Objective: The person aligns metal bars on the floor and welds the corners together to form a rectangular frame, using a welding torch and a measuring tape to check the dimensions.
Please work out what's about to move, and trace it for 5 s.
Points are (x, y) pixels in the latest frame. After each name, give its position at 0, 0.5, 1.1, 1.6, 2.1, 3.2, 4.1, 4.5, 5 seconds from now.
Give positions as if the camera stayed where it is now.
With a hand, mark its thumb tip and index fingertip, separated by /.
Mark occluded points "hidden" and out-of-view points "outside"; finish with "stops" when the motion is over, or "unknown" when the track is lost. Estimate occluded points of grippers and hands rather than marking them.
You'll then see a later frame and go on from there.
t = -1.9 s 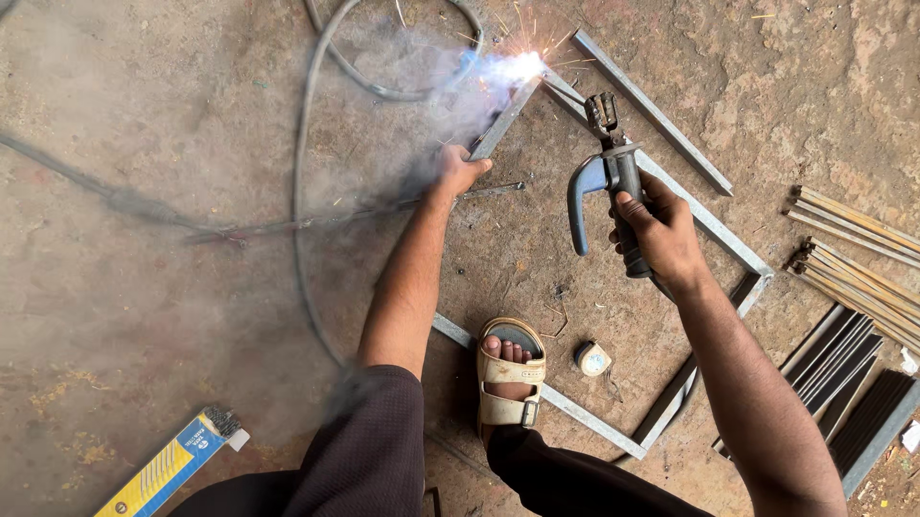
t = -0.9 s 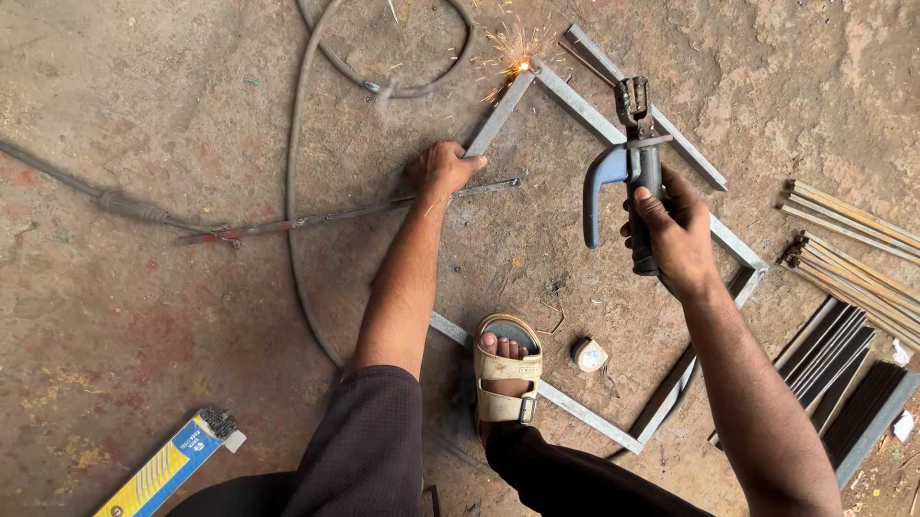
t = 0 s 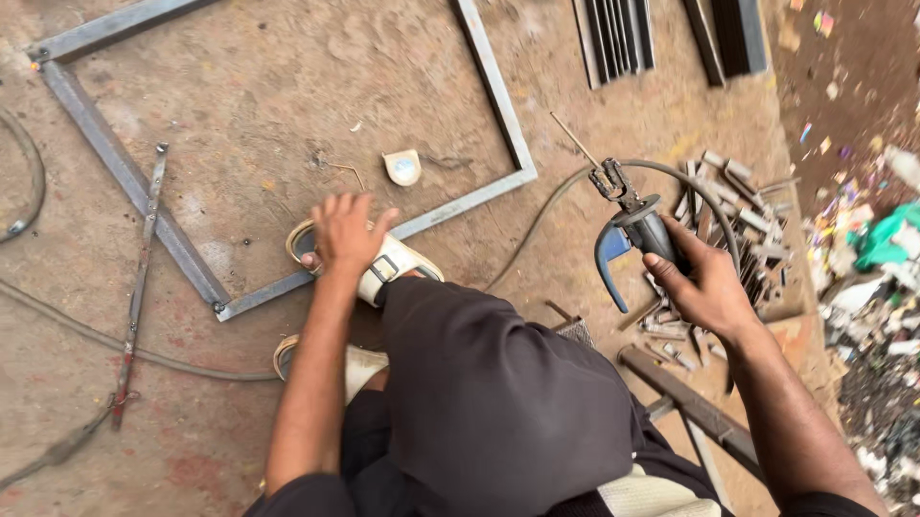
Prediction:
welding electrode holder with blue lever: (647, 233) (641, 229) (605, 148) (603, 178) (605, 199) (605, 199) (582, 196) (608, 222) (622, 279)
rectangular metal frame: (295, 115) (307, 136) (301, 130) (308, 129) (325, 126) (300, 124) (271, 128) (266, 137) (279, 130)
blue and white tape measure: (402, 168) (402, 168) (402, 168) (402, 168) (397, 178) (560, 166) hidden hidden hidden
left hand: (394, 211)/(369, 195) (429, 237)/(409, 222) (425, 239)/(406, 228) (423, 239)/(405, 231) (427, 245)/(412, 235) (431, 244)/(411, 231) (407, 242)/(386, 228) (404, 247)/(379, 227) (408, 220)/(385, 223)
right hand: (648, 257)/(662, 219) (634, 256)/(649, 222) (593, 175)/(619, 155) (580, 205)/(615, 183) (409, 209)/(383, 183) (559, 151)/(555, 157) (560, 193)/(589, 189) (582, 235)/(603, 228) (601, 285)/(606, 280)

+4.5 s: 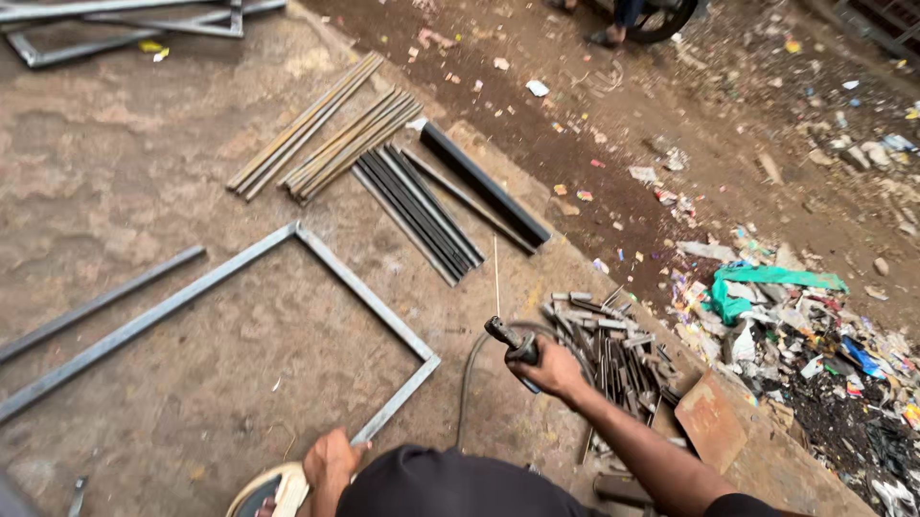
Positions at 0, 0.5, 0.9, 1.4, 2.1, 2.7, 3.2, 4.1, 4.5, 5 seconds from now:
welding electrode holder with blue lever: (520, 348) (543, 400) (529, 400) (526, 398) (525, 399) (524, 398) (524, 397) (535, 321) (483, 377) (483, 377)
rectangular metal frame: (216, 402) (211, 394) (233, 386) (233, 387) (231, 392) (231, 393) (225, 393) stops
left hand: (370, 443)/(343, 433) (362, 417)/(344, 429) (373, 423)/(354, 434) (373, 428)/(358, 438) (376, 428)/(360, 442) (375, 430)/(358, 441) (371, 429)/(355, 443) (336, 401)/(332, 402) (294, 422)/(298, 418) outside
right hand: (512, 364)/(532, 347) (533, 411)/(546, 398) (513, 402)/(540, 402) (508, 400)/(539, 403) (509, 402)/(539, 405) (509, 402)/(538, 406) (508, 402)/(538, 407) (529, 335)/(553, 315) (467, 388)/(467, 357) (416, 475)/(394, 452)

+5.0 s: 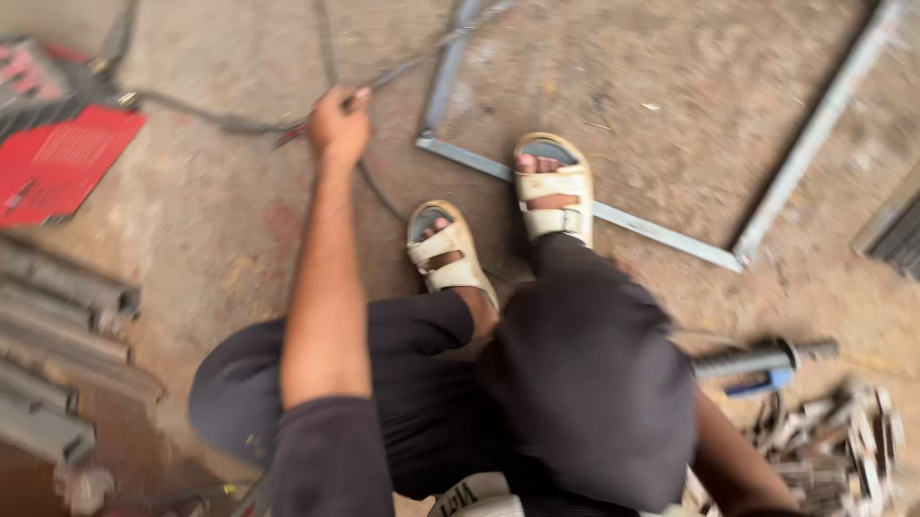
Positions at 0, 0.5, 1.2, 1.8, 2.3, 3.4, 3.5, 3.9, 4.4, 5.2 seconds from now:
rectangular metal frame: (654, 72) (654, 72) (654, 72) (654, 72) (549, 32) outside stops
blue and white tape measure: (598, 335) (598, 335) hidden hidden (588, 213) (589, 50) outside outside (740, 70) (742, 220)
left hand: (362, 93)/(353, 98) (293, 196)/(285, 198) (184, 92)/(138, 53) (384, 42)/outside (440, 175)/(433, 136) (533, 1)/outside (569, 11)/outside (625, 28)/(629, 40) outside outside/(516, 9)
right hand: (574, 289)/(579, 257) (558, 296)/(562, 265) (542, 302)/(545, 282) (572, 228)/(574, 244) (599, 210)/(581, 224) (583, 87)/(597, 59) (579, 47)/(598, 11) (636, 47)/(627, 53) (730, 186)/(728, 178) (735, 257)/(751, 273)

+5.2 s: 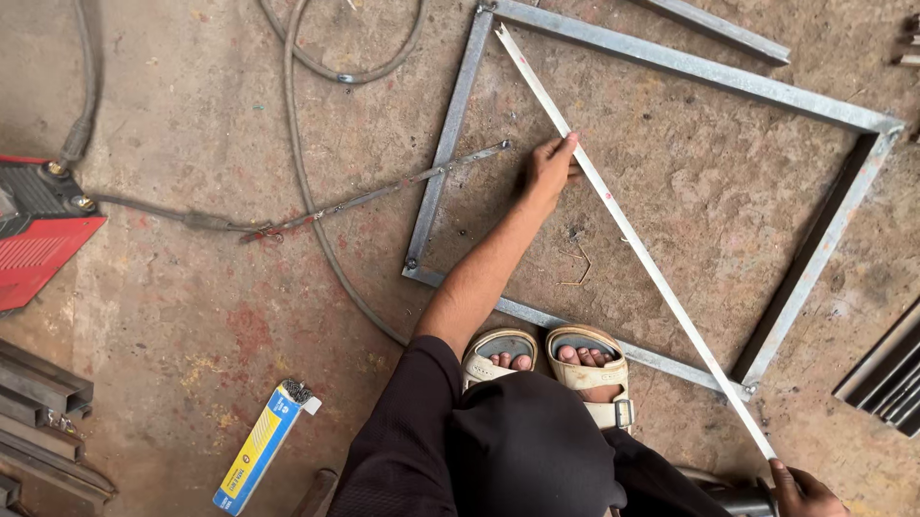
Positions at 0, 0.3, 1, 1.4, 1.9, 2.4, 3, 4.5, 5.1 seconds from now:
blue and white tape measure: (788, 481) (779, 473) (870, 441) (879, 437) (876, 438) (878, 441) (672, 322) (345, 275) (343, 272)
left hand: (573, 137)/(581, 147) (567, 125)/(578, 133) (528, 91)/(539, 99) (525, 93)/(538, 99) (527, 95)/(539, 101) (529, 96)/(541, 102) (684, 343)/(685, 273) (373, 271)/(365, 268) (371, 263)/(362, 262)
right hand: (764, 444)/(777, 458) (769, 453)/(784, 468) (817, 420)/(832, 431) (821, 413)/(839, 426) (822, 418)/(842, 432) (822, 420)/(841, 435) (687, 293)/(672, 293) (722, 173)/(706, 182) (716, 142)/(694, 165)

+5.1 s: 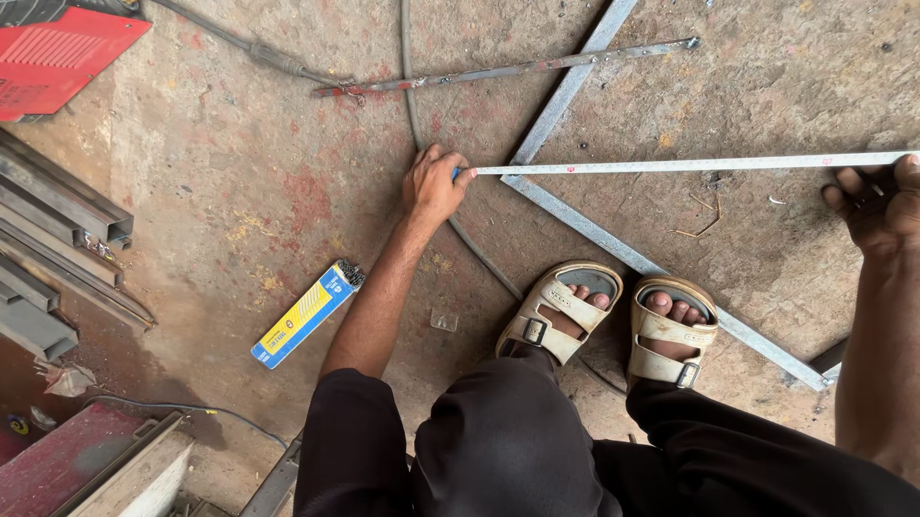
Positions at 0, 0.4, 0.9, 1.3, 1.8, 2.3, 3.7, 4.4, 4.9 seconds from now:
rectangular metal frame: (762, 144) (762, 144) (762, 144) (762, 144) (762, 144) (790, 155) (879, 107) (810, 135) outside
blue and white tape measure: (454, 174) (457, 171) (491, 194) (468, 209) (518, 204) stops
thin metal grounding strip on cable: (506, 69) (506, 69) (506, 69) (506, 69) (506, 69) outside outside stops
left hand: (474, 174)/(461, 169) (475, 170)/(462, 165) (484, 190)/(474, 184) (458, 203)/(442, 197) (503, 99)/(487, 55) outside outside outside outside
right hand: (909, 161)/(870, 178) (903, 164)/(868, 174) (812, 275)/(803, 254) (816, 296)/(808, 278) (816, 302)/(809, 284) (847, 312)/(833, 297) outside outside outside

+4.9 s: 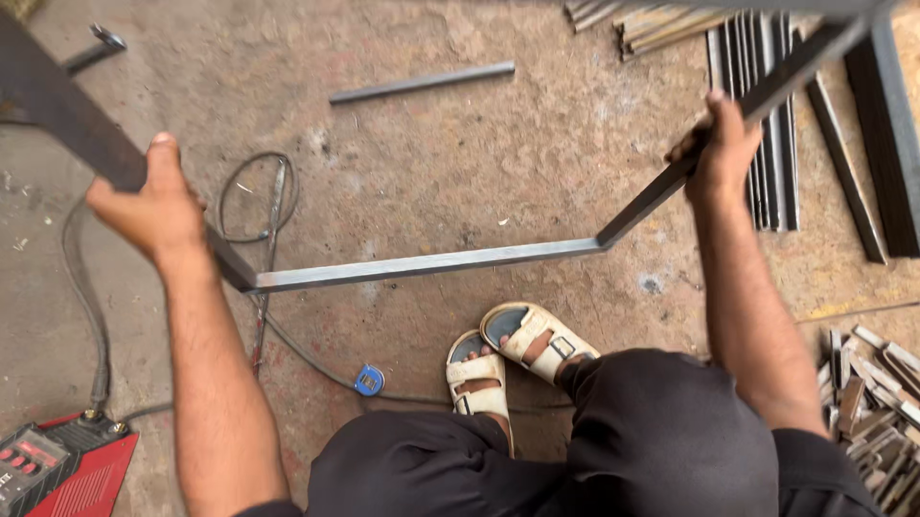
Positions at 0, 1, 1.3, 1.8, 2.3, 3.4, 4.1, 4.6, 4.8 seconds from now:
rectangular metal frame: (431, 115) (507, 216) (521, 203) (494, 180) (467, 252) (460, 228) stops
blue and white tape measure: (369, 381) (369, 381) (369, 381) hidden hidden hidden (428, 283) (424, 302) (417, 314)
left hand: (158, 131)/(138, 151) (352, 216)/(354, 227) (336, 298)/(324, 300) (409, 292)/(394, 262) (462, 319)/(443, 297) (384, 343)/(366, 339) (445, 291)/(434, 277) (451, 322)/(438, 286) (442, 330)/(440, 311)
right hand: (714, 96)/(711, 120) (658, 155)/(671, 141) (662, 211)/(679, 184) (661, 200)/(684, 166) (592, 257)/(594, 235) (464, 228)/(471, 212) (449, 283)/(457, 297) (520, 197)/(520, 201) (595, 146)/(593, 156)

